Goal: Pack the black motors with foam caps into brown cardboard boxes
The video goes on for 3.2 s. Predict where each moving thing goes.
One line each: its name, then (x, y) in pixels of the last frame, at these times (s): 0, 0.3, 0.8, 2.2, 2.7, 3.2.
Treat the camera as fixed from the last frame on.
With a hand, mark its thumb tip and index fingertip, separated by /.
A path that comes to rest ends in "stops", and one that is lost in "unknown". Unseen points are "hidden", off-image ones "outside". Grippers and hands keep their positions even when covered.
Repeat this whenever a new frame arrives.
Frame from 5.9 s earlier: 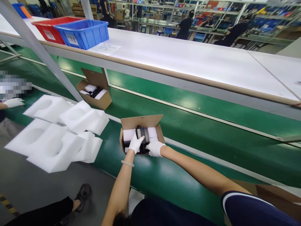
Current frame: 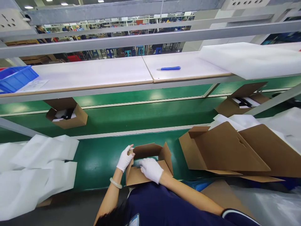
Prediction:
empty brown cardboard box: (149, 164) (150, 162) (147, 167) (132, 152) (133, 153) (135, 153)
left hand: (135, 150)/(133, 143) (141, 151)/(135, 141) (135, 166)/(138, 159) (92, 148)/(102, 141) (117, 156)/(116, 156) unknown
right hand: (146, 163)/(143, 161) (168, 147)/(169, 138) (160, 153)/(157, 142) (160, 133)/(151, 132) (151, 143)/(150, 144) (133, 134)/(129, 129)

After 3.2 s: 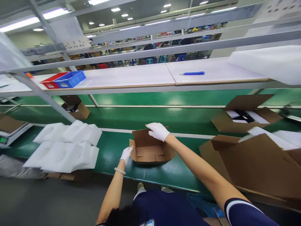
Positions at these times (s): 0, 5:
empty brown cardboard box: (151, 148) (142, 139)
right hand: (151, 130)/(148, 126) (205, 154)/(199, 157)

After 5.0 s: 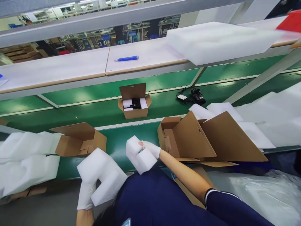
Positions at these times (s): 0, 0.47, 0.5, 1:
white U-shaped foam cap: hidden (102, 174) (104, 172) (112, 151)
white foam cap: (141, 154) (142, 150) (143, 147) (141, 147)
right hand: (139, 141)/(139, 144) (146, 139)/(143, 140) (147, 136)/(145, 138) (145, 133)/(141, 137)

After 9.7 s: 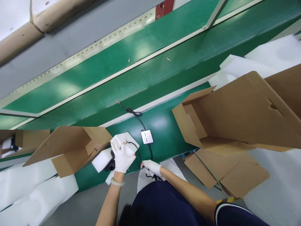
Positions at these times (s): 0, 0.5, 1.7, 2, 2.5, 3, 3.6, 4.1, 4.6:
white U-shaped foam cap: (105, 164) (106, 162) (109, 159) (110, 159) (108, 160) (106, 159) (104, 163) (103, 162) (102, 164)
white foam cap: (126, 144) (127, 145) (127, 144) (129, 144) (129, 145) (129, 149) (129, 149) (128, 150) (125, 151)
black motor: (113, 161) (113, 160) (115, 162) (116, 162) (121, 158) (117, 159) (112, 161) (112, 155) (110, 158)
left hand: (132, 154)/(125, 141) (134, 153)/(125, 143) (132, 151)/(125, 142) (132, 152)/(127, 142) (125, 137)/(119, 131) (123, 141)/(121, 136) (122, 143)/(120, 137) (125, 146)/(127, 140) (122, 146)/(115, 137)
right hand: (142, 160)/(142, 166) (131, 156)/(133, 161) (134, 151)/(135, 140) (136, 148)/(135, 141) (136, 140)/(133, 135) (126, 129)/(127, 128) (142, 150)/(141, 152) (122, 125)/(124, 126) unknown

